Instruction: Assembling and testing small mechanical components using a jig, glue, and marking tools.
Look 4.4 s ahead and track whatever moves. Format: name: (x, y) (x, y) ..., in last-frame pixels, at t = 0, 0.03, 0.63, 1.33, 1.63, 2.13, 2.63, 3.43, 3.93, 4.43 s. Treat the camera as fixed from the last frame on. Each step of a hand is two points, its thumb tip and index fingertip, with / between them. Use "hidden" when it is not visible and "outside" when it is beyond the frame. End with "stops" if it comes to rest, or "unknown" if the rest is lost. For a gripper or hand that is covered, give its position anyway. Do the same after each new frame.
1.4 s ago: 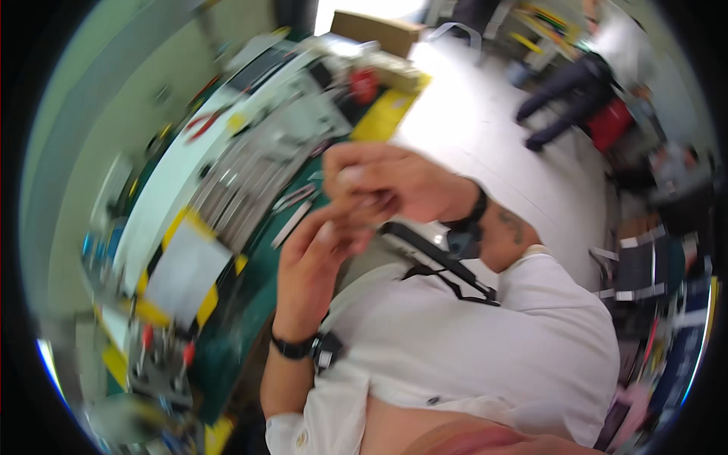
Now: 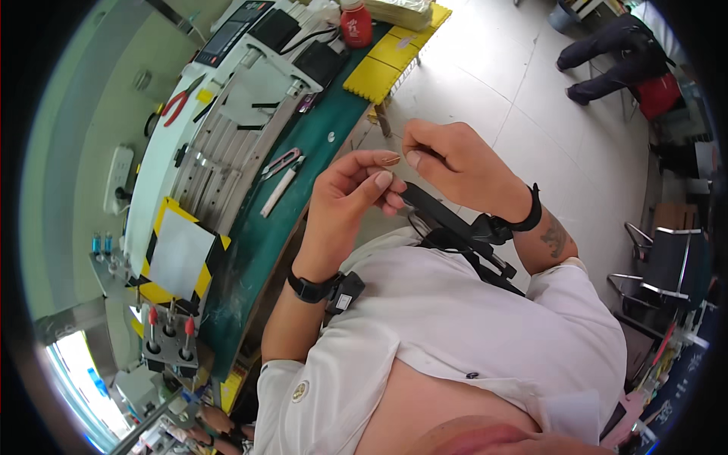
thin clear fishing line with small hook: (397, 158) (391, 160) (382, 161) (375, 156) (374, 158) (373, 161) (373, 159) (370, 155) (366, 160) (367, 151)
left hand: (381, 177)/(388, 161) (379, 175)/(387, 161) (371, 162)/(376, 157) (369, 162)/(369, 149) (368, 164)/(367, 149) (363, 165)/(361, 154) (360, 163)/(364, 157) (355, 162)/(364, 160) (352, 162)/(362, 157) (354, 160)/(354, 151)
right hand: (413, 157)/(412, 156) (411, 157)/(411, 156) (393, 152)/(389, 142) (390, 154)/(389, 146) (389, 152)/(391, 148) (386, 156)/(389, 151) (385, 154)/(386, 151) (380, 150)/(382, 146) (374, 153)/(376, 151) (371, 150)/(376, 159)

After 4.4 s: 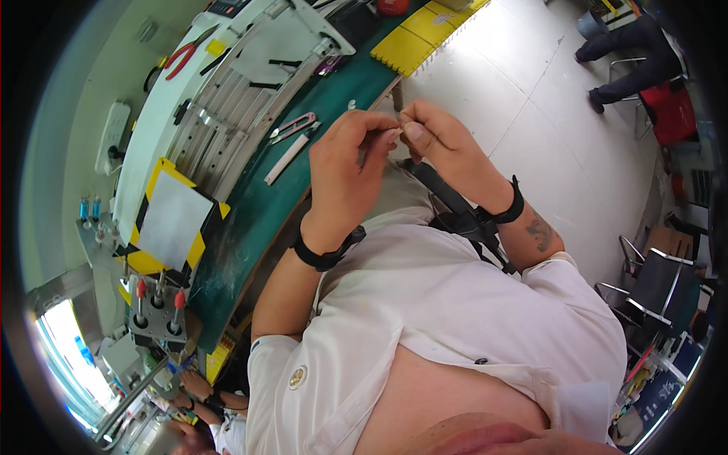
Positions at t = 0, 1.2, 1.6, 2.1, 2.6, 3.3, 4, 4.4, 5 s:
thin clear fishing line with small hook: (400, 125) hidden (480, 14) (474, 14) hidden hidden hidden hidden hidden
left hand: (385, 133)/(387, 123) (407, 93)/(411, 64) (392, 95)/(410, 56) stops
right hand: (405, 125)/(408, 135) (491, 70)/(491, 68) (481, 18)/(482, 17) (474, 19)/(474, 17) (479, 28)/(480, 27) (463, 29)/(465, 31) (458, 27)/(458, 31) (464, 27)/(466, 30) (465, 26)/(465, 24)

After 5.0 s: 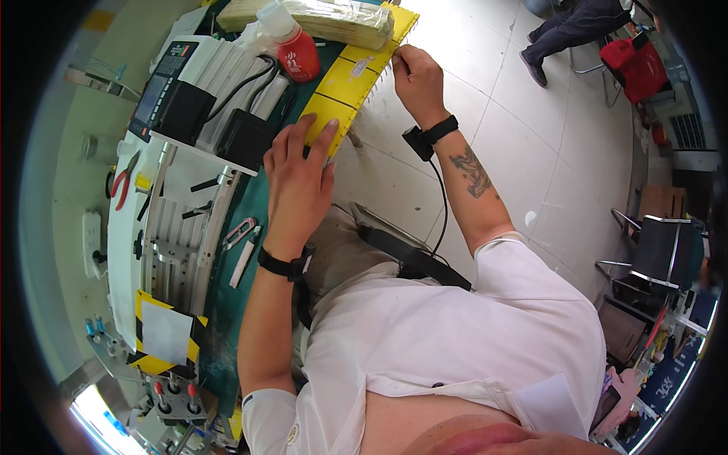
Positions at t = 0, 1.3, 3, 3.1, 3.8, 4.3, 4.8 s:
right hand: (396, 58)/(396, 55) (398, 55)/(400, 55) (400, 54)/(400, 52) (399, 53)/(402, 53) (398, 49)/(401, 48) (405, 49)/(408, 49) (376, 157)/(375, 152)

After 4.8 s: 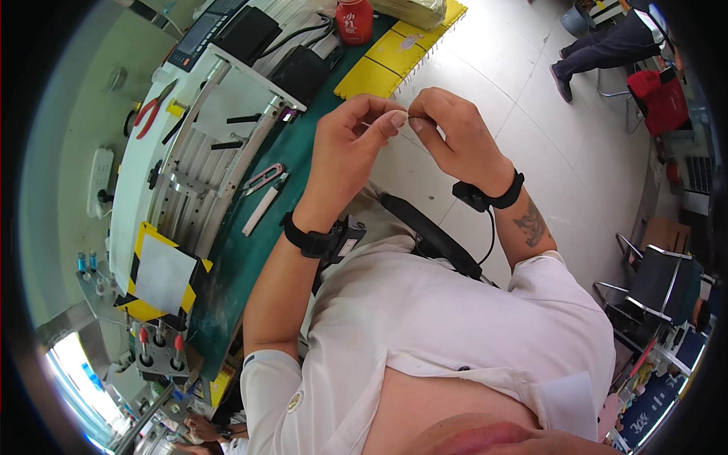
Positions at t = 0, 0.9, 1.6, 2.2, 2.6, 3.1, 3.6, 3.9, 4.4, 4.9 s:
left hand: (398, 115)/(397, 114) (400, 124)/(395, 123) (364, 116)/(365, 86) (360, 120)/(365, 87) (364, 120)/(366, 87) (363, 119)/(363, 88) stops
right hand: (418, 122)/(418, 117) (408, 128)/(411, 125) (471, 66)/(473, 68) (442, 39)/(443, 37) (448, 42)/(451, 41) (448, 31)/(449, 31) (579, 62)/(577, 69) (646, 116)/(644, 119) (665, 186)/(663, 188) (657, 145)/(654, 143)

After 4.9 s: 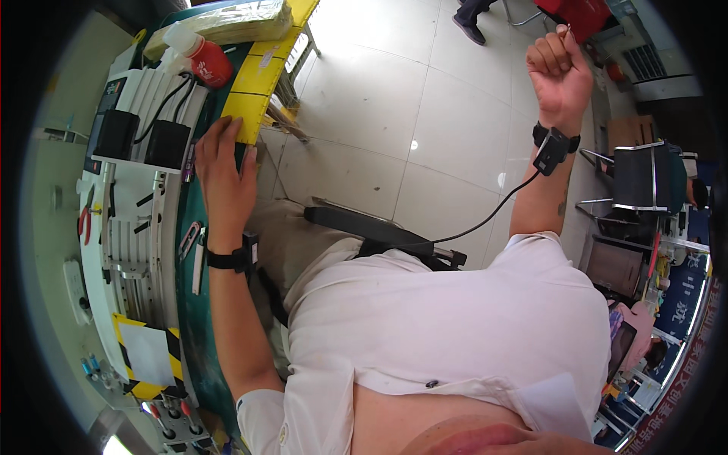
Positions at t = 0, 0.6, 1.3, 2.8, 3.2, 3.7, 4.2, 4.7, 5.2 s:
right hand: (569, 36)/(564, 36) (429, 23)/(424, 25) (307, 32)/(306, 30) outside outside (677, 88)/(672, 88) (351, 26)/(356, 26) (310, 25)/(313, 24) (324, 22)/(324, 19)

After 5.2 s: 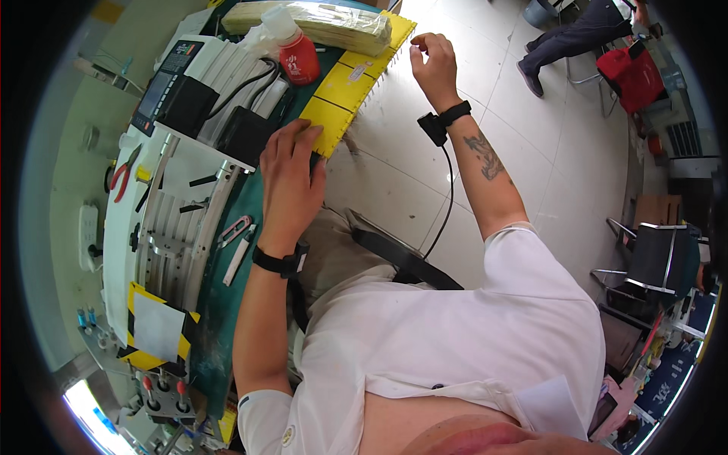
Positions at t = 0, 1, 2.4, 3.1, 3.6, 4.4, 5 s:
thin clear fishing line with small hook: hidden hidden (219, 224) (196, 206) (236, 303) (147, 368) hidden
left hand: (316, 161)/(319, 128) (322, 166)/(318, 131) (215, 294)/(216, 285) (176, 224)/(160, 196) (210, 355)/(206, 316) (175, 393)/(153, 355) (147, 373)/(140, 358)
right hand: (413, 48)/(414, 45) (545, 143)/(544, 151) (192, 183)/(200, 176) (197, 215)/(204, 208) (210, 280)/(222, 283) (155, 363)/(149, 364) (163, 344)/(143, 343)

